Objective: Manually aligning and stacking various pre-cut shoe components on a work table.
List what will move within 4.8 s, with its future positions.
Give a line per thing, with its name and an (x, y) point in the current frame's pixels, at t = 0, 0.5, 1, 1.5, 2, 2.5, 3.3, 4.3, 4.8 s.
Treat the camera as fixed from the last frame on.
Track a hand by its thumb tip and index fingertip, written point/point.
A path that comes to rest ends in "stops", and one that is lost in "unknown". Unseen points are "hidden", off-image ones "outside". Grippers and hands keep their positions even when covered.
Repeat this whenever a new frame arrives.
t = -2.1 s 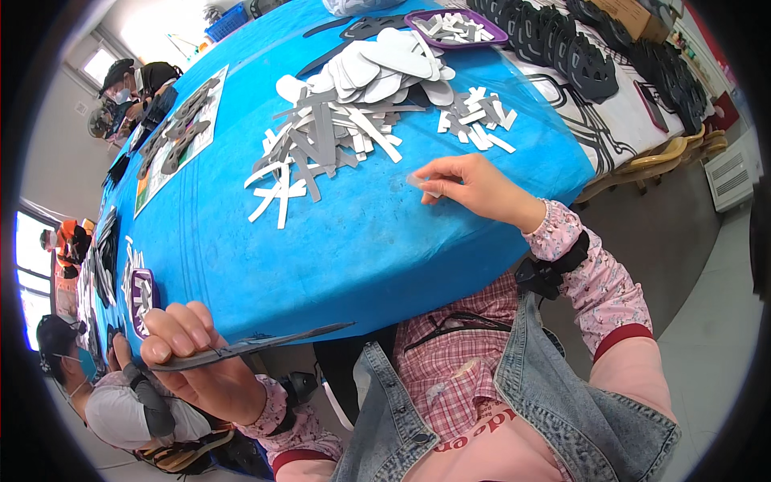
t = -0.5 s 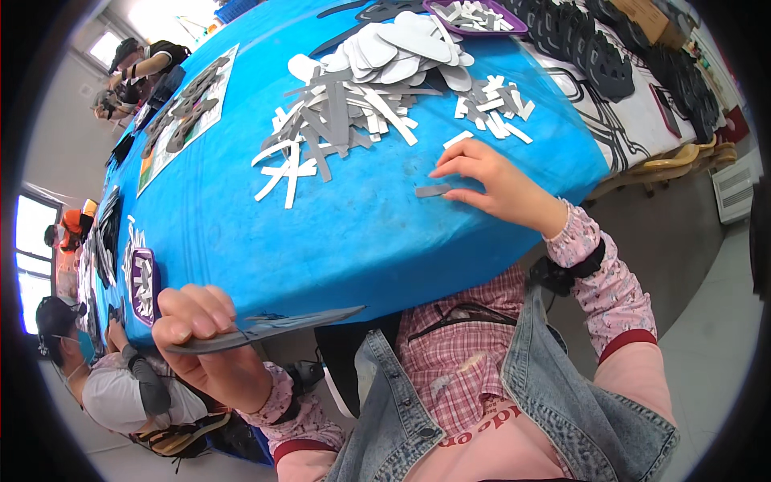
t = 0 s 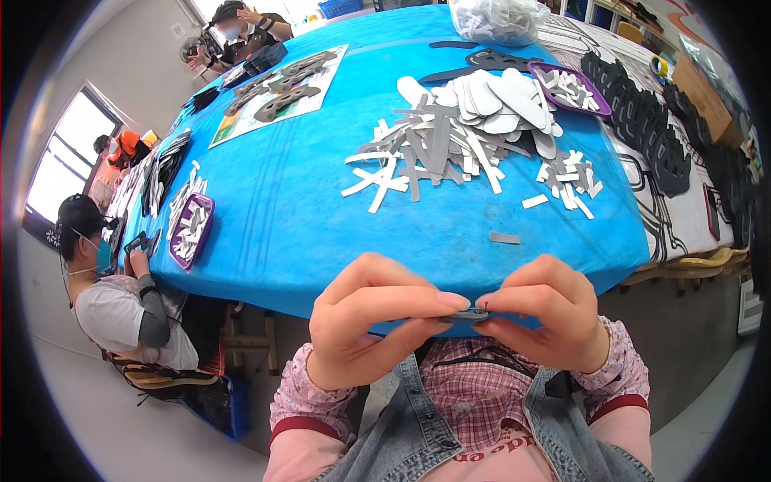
black shoe upper panel with cutouts: (467, 316) (499, 166) (485, 182) (417, 177) (462, 222) (468, 238) (469, 243) stops
left hand: (443, 317)/(447, 296) (460, 314)/(454, 264) (437, 233)/(443, 223) (405, 217)/(397, 196) (453, 256)/(427, 234) (454, 271)/(450, 270) (448, 277)/(444, 275) (448, 280)/(443, 279) (454, 276)/(448, 271)
right hand: (483, 324)/(486, 297) (561, 229)/(568, 203) (530, 234)/(532, 212) (516, 254)/(520, 230) (533, 257)/(534, 241) (537, 253)/(540, 247) (535, 260)/(544, 262) (533, 264)/(546, 265) (541, 267)/(550, 247)

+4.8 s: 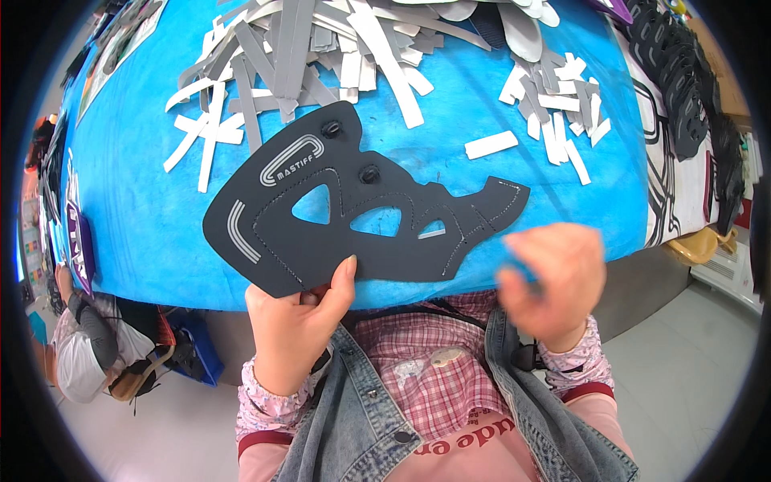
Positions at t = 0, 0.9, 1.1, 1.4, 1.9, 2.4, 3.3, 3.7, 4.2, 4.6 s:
black shoe upper panel with cutouts: (365, 205) (337, 208) (327, 224) (333, 220) (339, 218) (335, 221) (384, 223) (390, 237) stops
short gray strip: (431, 233) hidden hidden hidden hidden hidden (455, 259) (459, 276) (452, 259) (451, 264)
left hand: (348, 263)/(338, 257) (214, 242)/(230, 218) (217, 257)/(228, 228) (221, 253)/(234, 229) unknown
right hand: (490, 259)/(511, 236) (469, 283)/(466, 235) (468, 293)/(440, 257) (462, 273)/(438, 251) (462, 279)/(437, 253) (461, 278)/(440, 249) (478, 271)/(480, 255) (482, 285)/(472, 274) (493, 278)/(510, 302) (497, 274)/(520, 300)

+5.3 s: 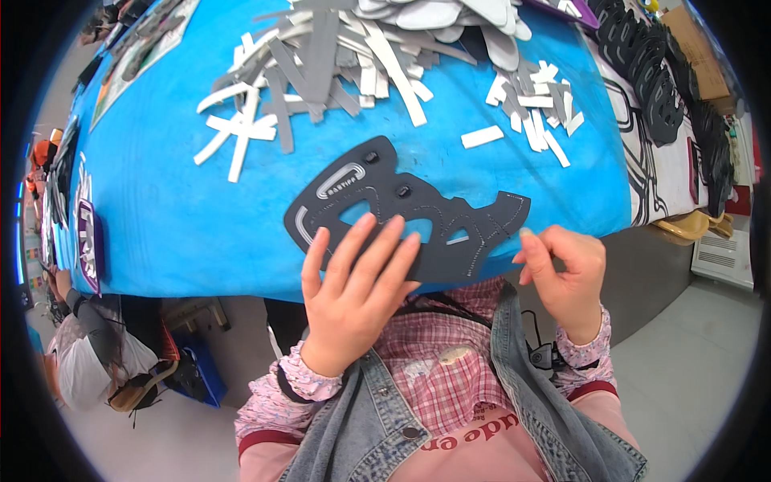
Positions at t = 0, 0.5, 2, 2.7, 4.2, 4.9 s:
black shoe upper panel with cutouts: (404, 214) (217, 174) (408, 214) (530, 107) (433, 212) (430, 212)
short gray strip: (458, 240) (190, 225) (475, 229) (596, 151) (495, 217) (491, 218)
long gray-and-white strip: (399, 82) (399, 82) (399, 82) (426, 220) (439, 227) (439, 227)
left hand: (406, 277)/(403, 240) (153, 289)/(162, 257) (417, 306)/(395, 270) (383, 228)/(397, 202) (340, 270)/(337, 236) (338, 269)/(339, 235)
right hand: (517, 231)/(526, 259) (426, 148)/(425, 121) (506, 294)/(461, 254) (596, 190)/(586, 140) (504, 236)/(523, 249) (501, 238)/(526, 251)

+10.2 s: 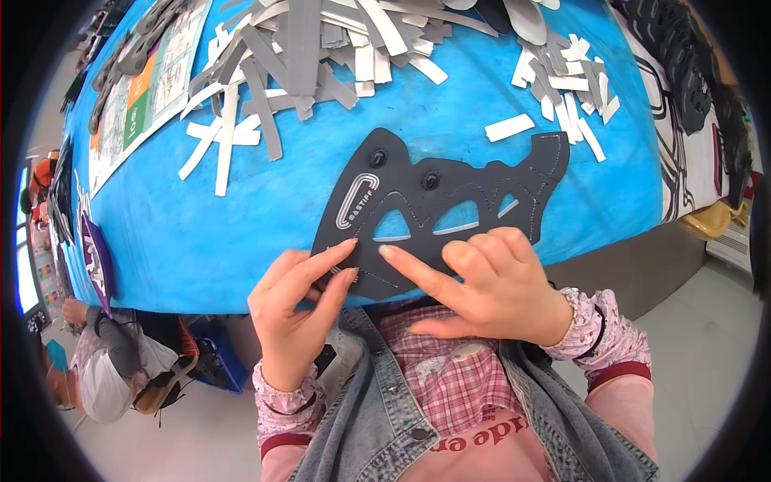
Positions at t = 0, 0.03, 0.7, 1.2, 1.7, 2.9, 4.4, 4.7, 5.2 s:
black shoe upper panel with cutouts: (440, 211) (437, 210) (436, 199) (537, 252) (431, 204) (452, 217) (437, 210) stops
long gray-and-white strip: (455, 228) (455, 228) (470, 260) (485, 295) (426, 227) (450, 240) hidden hidden hidden
white oval fabric pad: hidden hidden outside outside outside outside (449, 236) stops
left hand: (348, 273)/(344, 240) (347, 274)/(343, 240) (380, 279)/(354, 219) (465, 366)/(366, 391) (408, 265)/(392, 159) (430, 274)/(448, 166) (373, 277)/(347, 227) stops
right hand: (426, 316)/(400, 249) (422, 315)/(394, 247) (457, 274)/(461, 227) (462, 311)/(479, 237) outside outside (528, 241)/(516, 209) stops

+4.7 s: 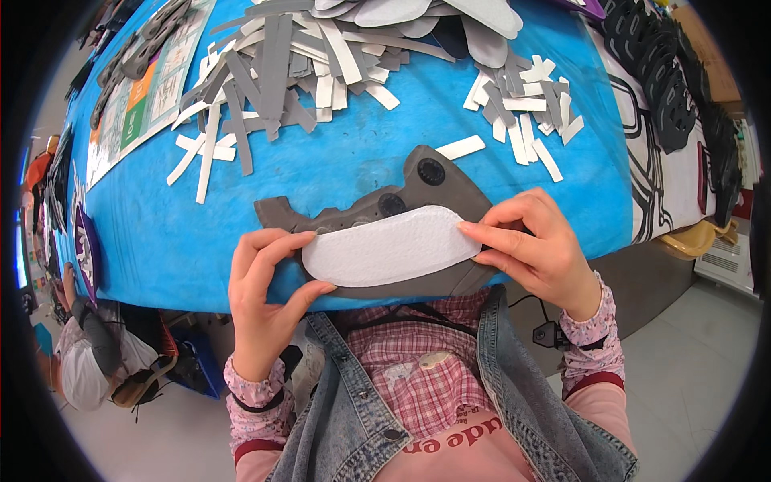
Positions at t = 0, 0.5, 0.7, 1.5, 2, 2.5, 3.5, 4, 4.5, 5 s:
left hand: (331, 285)/(305, 236) (334, 287)/(304, 238) (332, 289)/(303, 239) (332, 288)/(302, 238) (334, 288)/(308, 238) (334, 287)/(310, 239) (335, 285)/(309, 252) stops

